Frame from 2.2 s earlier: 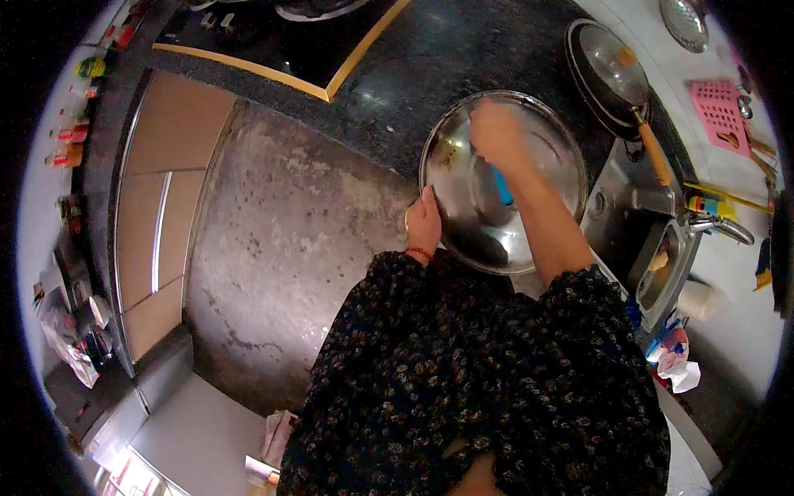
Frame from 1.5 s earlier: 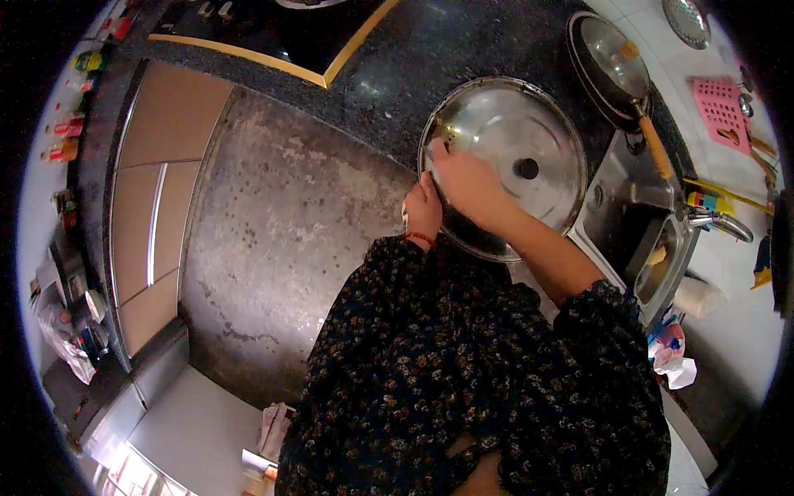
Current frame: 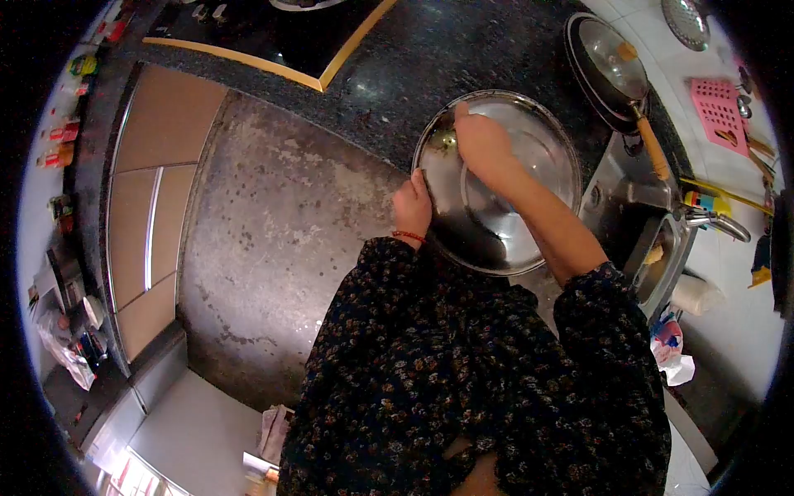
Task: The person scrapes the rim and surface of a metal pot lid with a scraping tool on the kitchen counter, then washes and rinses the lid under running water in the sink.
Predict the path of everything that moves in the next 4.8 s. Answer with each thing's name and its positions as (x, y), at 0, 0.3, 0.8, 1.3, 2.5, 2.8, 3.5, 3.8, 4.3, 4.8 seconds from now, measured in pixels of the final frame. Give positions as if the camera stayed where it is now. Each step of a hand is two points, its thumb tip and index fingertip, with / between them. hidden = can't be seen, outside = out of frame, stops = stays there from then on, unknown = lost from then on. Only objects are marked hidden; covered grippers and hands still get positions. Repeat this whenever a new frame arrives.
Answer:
knife with blue handle: (485, 162) (466, 179) (497, 159) hidden hidden (490, 167) (475, 181) (468, 188) (496, 162) (475, 176)
right hand: (467, 127)/(469, 114) (448, 151)/(448, 138) (471, 115)/(477, 112) (443, 161)/(446, 151) (443, 166)/(443, 151) (463, 133)/(466, 123) (440, 174)/(444, 157) (450, 161)/(452, 148) (477, 118)/(485, 116) (456, 141)/(460, 130)

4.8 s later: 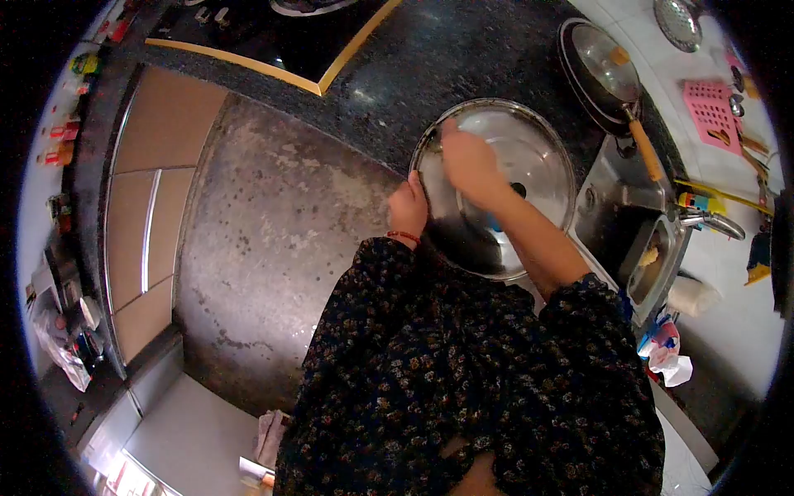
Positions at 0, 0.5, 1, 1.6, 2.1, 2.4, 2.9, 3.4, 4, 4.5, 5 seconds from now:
knife with blue handle: (470, 179) (494, 169) (486, 164) (452, 201) (476, 167) (474, 172) (475, 167) (460, 184) (462, 190) (459, 186) (460, 197)
left hand: (415, 173)/(417, 192) (415, 172)/(416, 190) (416, 172)/(417, 191) (416, 172)/(417, 191) (427, 211)/(433, 224) (402, 188)/(413, 203) (405, 180)/(411, 200) (408, 179)/(411, 199) (407, 174)/(412, 193) (409, 169)/(412, 189) (406, 171)/(410, 187)
right hand: (451, 144)/(455, 134) (472, 130)/(475, 130) (469, 129)/(473, 123) (433, 181)/(440, 172) (461, 125)/(470, 124) (456, 130)/(464, 127) (457, 127)/(464, 124) (439, 156)/(439, 141) (440, 160)/(443, 149) (439, 152)/(441, 142) (432, 163)/(437, 155)

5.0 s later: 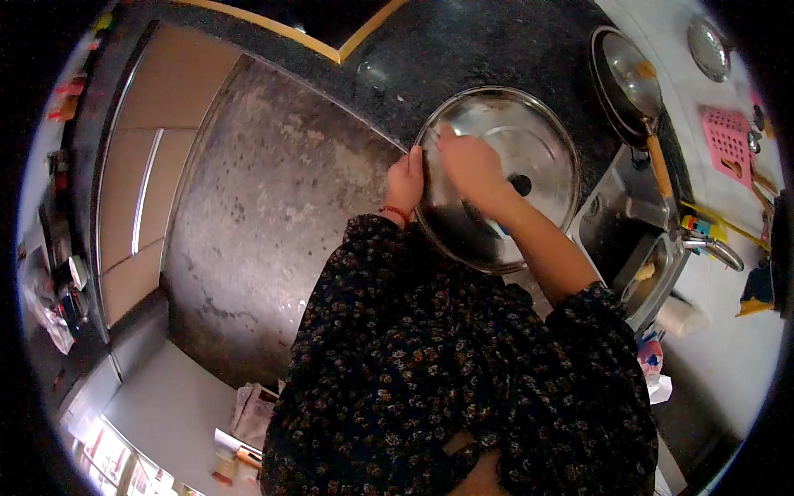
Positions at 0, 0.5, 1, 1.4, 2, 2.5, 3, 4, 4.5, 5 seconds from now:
large steel pot lid with black knob: (498, 180) (494, 168) (495, 168) (496, 170) (496, 168) (496, 168) (495, 169) (500, 164) stops
knife with blue handle: (471, 182) (471, 159) (459, 174) (456, 194) (475, 164) (471, 161) (461, 174) (482, 148) (472, 160) (465, 187)
left hand: (418, 150)/(419, 167) (418, 172)/(424, 188) (420, 172)/(424, 187) (420, 171)/(428, 182) (418, 164)/(426, 183) (418, 169)/(430, 180) (418, 165)/(424, 191) (425, 174)/(427, 186) stops
right hand: (447, 144)/(453, 137) (453, 122)/(458, 109) (442, 152)/(440, 129) (437, 176)/(432, 153) (451, 124)/(458, 118) (449, 127)/(453, 117) (442, 153)/(438, 133) (465, 109)/(469, 99) (452, 130)/(451, 113) (446, 169)/(443, 150)

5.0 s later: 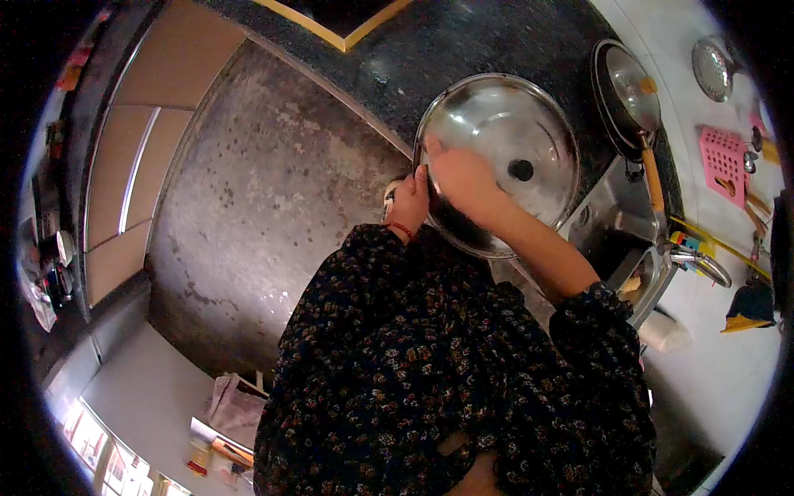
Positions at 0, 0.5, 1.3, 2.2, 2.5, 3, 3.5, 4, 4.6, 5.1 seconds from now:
large steel pot lid with black knob: (498, 166) (493, 177) stops
knife with blue handle: (460, 185) (479, 162) (473, 180) (488, 155) (523, 157) (520, 160) (524, 154) (504, 152) (480, 165) (468, 181)
left hand: (422, 168)/(423, 186) (421, 142)/(414, 170) stops
right hand: (442, 165)/(441, 146) (459, 119)/(466, 115) (447, 141)/(453, 131) (475, 107)/(481, 104) (518, 108)/(525, 110) (514, 110)/(520, 112) (517, 105)/(522, 110) (494, 106)/(500, 110) (460, 123)/(466, 119) (446, 148)/(450, 133)

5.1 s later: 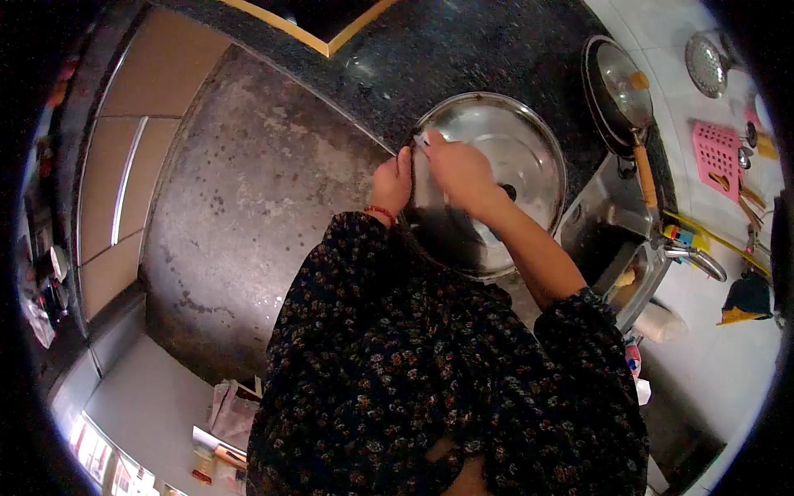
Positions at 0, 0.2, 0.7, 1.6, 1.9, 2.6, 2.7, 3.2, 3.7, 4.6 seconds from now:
knife with blue handle: (458, 186) (467, 171) (458, 173) (470, 162) (486, 160) (487, 154) (484, 155) (479, 160) (469, 164) (481, 161)
left hand: (407, 149)/(405, 170) (402, 158)/(405, 178) (402, 166)/(402, 185) (401, 150)/(399, 170) stops
right hand: (434, 154)/(438, 138) (449, 127)/(459, 118) (442, 129)/(446, 118) (453, 120)/(453, 112) (472, 114)/(479, 117) (479, 106)/(482, 114) (480, 108)/(484, 113) (462, 111)/(471, 111) (447, 121)/(451, 114) (476, 106)/(482, 110)

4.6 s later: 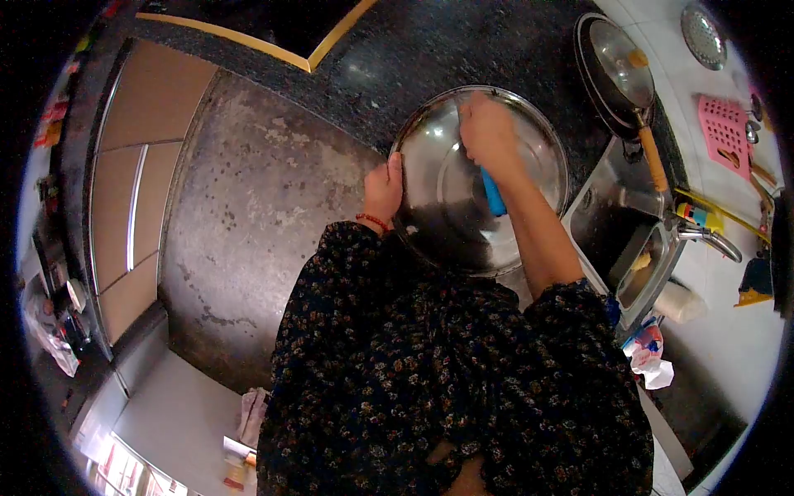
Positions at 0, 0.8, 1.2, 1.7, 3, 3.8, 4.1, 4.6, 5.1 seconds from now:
knife with blue handle: (479, 160) (461, 168) (467, 168) (470, 160) (457, 168) (482, 157) (476, 159) (462, 169) (464, 169)
right hand: (467, 103)/(475, 106) (442, 120)/(447, 116) (452, 118)/(457, 119) (460, 110)/(466, 114) (443, 120)/(451, 122) (477, 109)/(482, 111) (467, 111)/(475, 110) (444, 121)/(450, 121) (448, 121)/(458, 117)

